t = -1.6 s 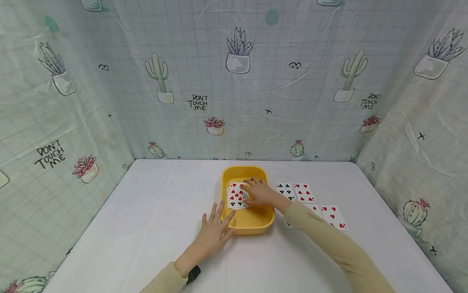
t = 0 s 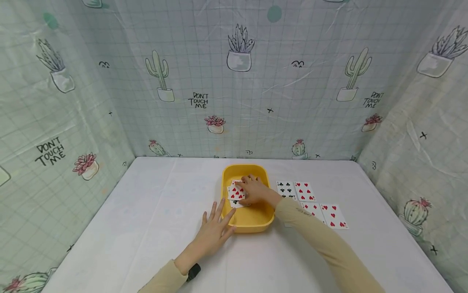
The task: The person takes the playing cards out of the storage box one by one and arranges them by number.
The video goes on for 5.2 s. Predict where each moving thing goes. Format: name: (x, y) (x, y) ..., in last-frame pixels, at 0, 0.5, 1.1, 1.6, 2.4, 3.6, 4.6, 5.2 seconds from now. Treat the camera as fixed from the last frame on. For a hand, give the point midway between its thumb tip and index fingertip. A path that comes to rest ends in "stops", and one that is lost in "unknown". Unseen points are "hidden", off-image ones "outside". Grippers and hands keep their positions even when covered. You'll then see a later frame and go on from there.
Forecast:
seven of hearts card: (239, 191) (239, 192) (242, 191) (248, 192) (264, 196) (294, 216) (300, 243) (301, 245)
right hand: (235, 193) (237, 193) (242, 193) (248, 193) (265, 198) (295, 218) (299, 244) (299, 248)

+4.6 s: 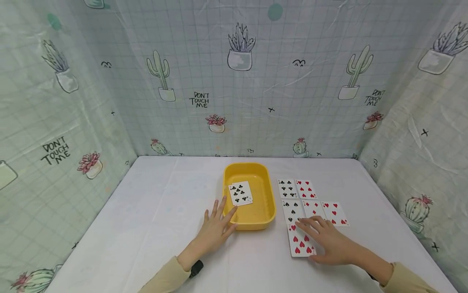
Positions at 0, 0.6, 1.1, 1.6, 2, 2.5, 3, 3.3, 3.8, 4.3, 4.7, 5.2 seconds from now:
right hand: (300, 241) (301, 245) (300, 245) (300, 245) (298, 237) (291, 219) (281, 202) (273, 195) (259, 189) (250, 188) (244, 191) (241, 192)

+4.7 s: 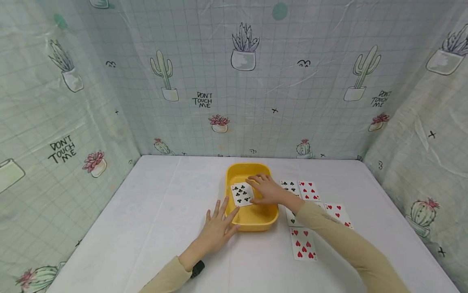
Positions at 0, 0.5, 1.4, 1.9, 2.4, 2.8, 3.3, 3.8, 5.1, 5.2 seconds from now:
seven of clubs card: (241, 195) (241, 195) (241, 194) (241, 194) (240, 195) (243, 194) (245, 195) (251, 193) (275, 206) (277, 207)
right hand: (246, 192) (243, 193) (239, 195) (239, 195) (238, 195) (239, 194) (243, 194) (249, 192) (273, 205) (276, 207)

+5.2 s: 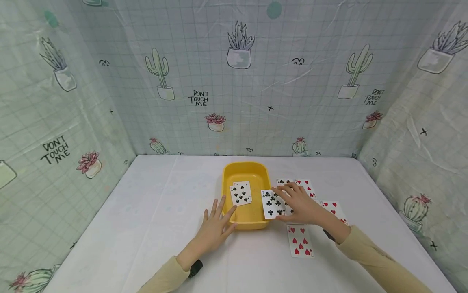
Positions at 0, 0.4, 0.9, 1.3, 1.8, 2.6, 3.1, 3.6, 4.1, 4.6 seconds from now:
seven of clubs card: (273, 204) (282, 206) (296, 214) (307, 225) (317, 236) (324, 241) (325, 241) (325, 241) (325, 245) (325, 245)
right hand: (272, 205) (282, 207) (297, 216) (307, 226) (317, 236) (323, 242) (324, 242) (323, 242) (319, 232) (309, 219)

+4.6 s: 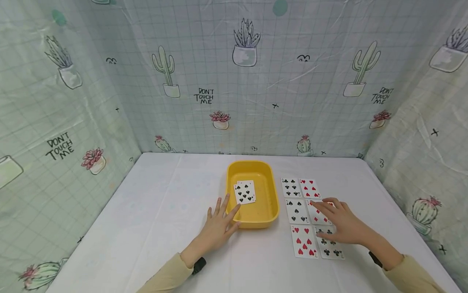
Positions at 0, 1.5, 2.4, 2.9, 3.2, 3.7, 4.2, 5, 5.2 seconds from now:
right hand: (313, 220) (262, 193) (246, 193) stops

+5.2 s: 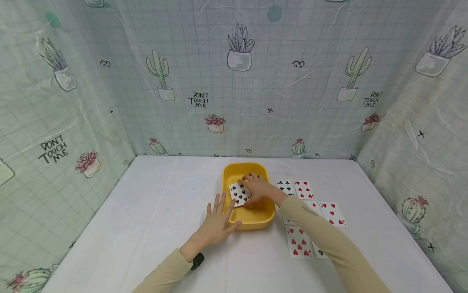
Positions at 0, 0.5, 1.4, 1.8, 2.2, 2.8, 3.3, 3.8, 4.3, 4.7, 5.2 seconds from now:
seven of spades card: (240, 195) (242, 193) (257, 191) (267, 197) (280, 204) (299, 218) (319, 234) (337, 245) (345, 249) stops
right hand: (238, 194) (242, 193) (258, 191) (268, 196) (281, 204) (302, 218) (321, 235) (338, 246) (346, 249) stops

